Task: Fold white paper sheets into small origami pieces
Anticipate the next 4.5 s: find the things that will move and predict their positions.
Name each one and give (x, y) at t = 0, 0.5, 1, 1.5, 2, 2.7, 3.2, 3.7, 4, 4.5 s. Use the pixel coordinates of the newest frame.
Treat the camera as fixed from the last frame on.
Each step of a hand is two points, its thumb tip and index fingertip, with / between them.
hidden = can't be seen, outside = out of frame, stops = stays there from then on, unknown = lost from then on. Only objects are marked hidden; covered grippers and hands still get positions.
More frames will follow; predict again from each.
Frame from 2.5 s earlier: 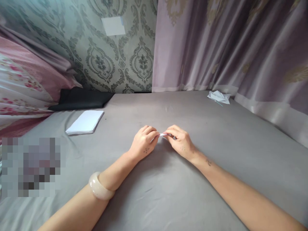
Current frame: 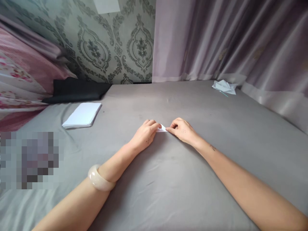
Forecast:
small folded white origami paper: (162, 129) (161, 128) (160, 129) (160, 128) (161, 128) (168, 137) (166, 125) (168, 126) stops
left hand: (156, 129)/(161, 129) (156, 133)/(163, 133) (147, 135)/(155, 138) (149, 132)/(155, 135) (160, 130)/(157, 131) (170, 133)/(168, 135) (166, 130)/(165, 132) (168, 132)/(167, 134) (166, 129)/(165, 132) (168, 130)/(167, 131)
right hand: (167, 128)/(171, 131) (162, 138)/(160, 134) (160, 141)/(160, 131) (162, 138)/(161, 133) (164, 134)/(161, 135) (172, 128)/(172, 117) (169, 131)/(172, 132) (170, 130)/(173, 131) (172, 129)/(172, 129) (174, 132)/(173, 128)

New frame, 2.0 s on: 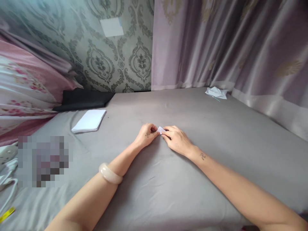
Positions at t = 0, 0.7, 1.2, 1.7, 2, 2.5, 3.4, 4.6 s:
small folded white origami paper: (161, 130) (166, 136) (164, 126) (166, 127) (165, 127) (166, 128) stops
left hand: (159, 132)/(157, 133) (167, 132)/(167, 135) (164, 130)/(164, 132) (166, 132)/(165, 134) (164, 130)/(164, 132) (166, 130)/(165, 131) (164, 127)/(167, 131) (167, 133)/(162, 127)
right hand: (164, 136)/(160, 136) (169, 128)/(169, 119) (167, 131)/(170, 132) (168, 130)/(170, 131) (170, 129)/(169, 129) (171, 131)/(170, 128) (169, 129)/(167, 131) (169, 131)/(172, 126)

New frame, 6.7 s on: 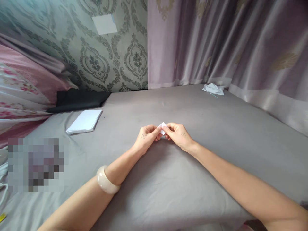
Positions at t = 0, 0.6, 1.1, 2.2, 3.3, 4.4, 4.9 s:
small folded white origami paper: (163, 128) (161, 131) (161, 131) (161, 133) (163, 136) (160, 127) (161, 128)
left hand: (164, 126)/(162, 133) (161, 129)/(162, 129) (161, 130)/(160, 132) (162, 131)/(162, 130) (156, 141)/(161, 137) (162, 132)/(162, 124) (160, 126)/(161, 126)
right hand: (161, 126)/(161, 131) (160, 130)/(162, 126) (162, 129)/(161, 131) (163, 129)/(159, 129) (171, 133)/(165, 135) (167, 131)/(162, 131) (162, 129)/(165, 125)

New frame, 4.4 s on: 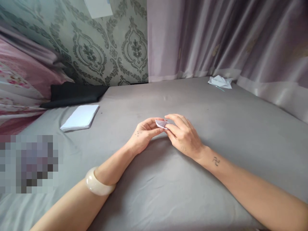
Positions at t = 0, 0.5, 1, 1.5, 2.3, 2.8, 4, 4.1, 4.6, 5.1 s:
left hand: (164, 129)/(164, 121) (162, 124)/(162, 123) (159, 119)/(160, 124) (161, 123)/(159, 125) (159, 121)/(159, 127) (163, 123)/(158, 129) (160, 120)/(156, 128) (159, 119)/(155, 127) (161, 125)/(157, 129) (161, 121)/(161, 121)
right hand: (169, 128)/(164, 129) (164, 126)/(167, 122) (167, 125)/(164, 128) (163, 127)/(162, 128) (161, 132)/(161, 133) (160, 133)/(161, 136) (162, 133)/(160, 137) (161, 134)/(162, 139) (162, 132)/(161, 134) (165, 127)/(164, 132)

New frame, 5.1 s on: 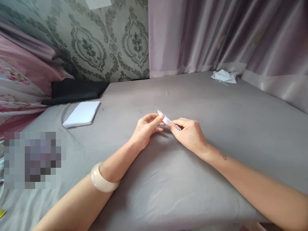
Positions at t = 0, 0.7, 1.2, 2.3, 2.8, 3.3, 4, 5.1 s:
small folded white origami paper: (167, 121) (165, 126) (165, 128) (169, 131) (169, 130) (158, 119) (160, 122) (168, 124)
left hand: (164, 117)/(163, 117) (164, 119)/(167, 119) (165, 123)/(165, 124) (169, 126)/(170, 128) (168, 125)/(171, 127) (157, 119)/(159, 120) (160, 119)/(163, 118) (166, 118)/(164, 123)
right hand: (169, 123)/(167, 127) (168, 125)/(163, 125) (167, 125)/(167, 133) (169, 121)/(166, 125) (170, 119)/(166, 121) (167, 131)/(161, 131) (168, 131)/(165, 137) (168, 117)/(164, 121)

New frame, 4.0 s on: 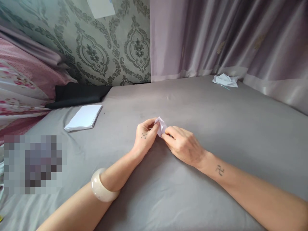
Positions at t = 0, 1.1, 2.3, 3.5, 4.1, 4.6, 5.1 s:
small folded white origami paper: (161, 126) (169, 129) (167, 126) (159, 123) (163, 124) (166, 124) (157, 123)
left hand: (161, 123)/(163, 122) (167, 123)/(165, 128) (165, 126)/(164, 132) (156, 123)/(156, 120) (161, 126)/(162, 124) (166, 124)/(167, 128) (156, 116)/(156, 122)
right hand: (169, 136)/(166, 142) (169, 121)/(165, 125) (167, 125)/(165, 128) (172, 119)/(169, 121) (167, 130)/(167, 135) (169, 128)/(167, 136) (170, 126)/(165, 122)

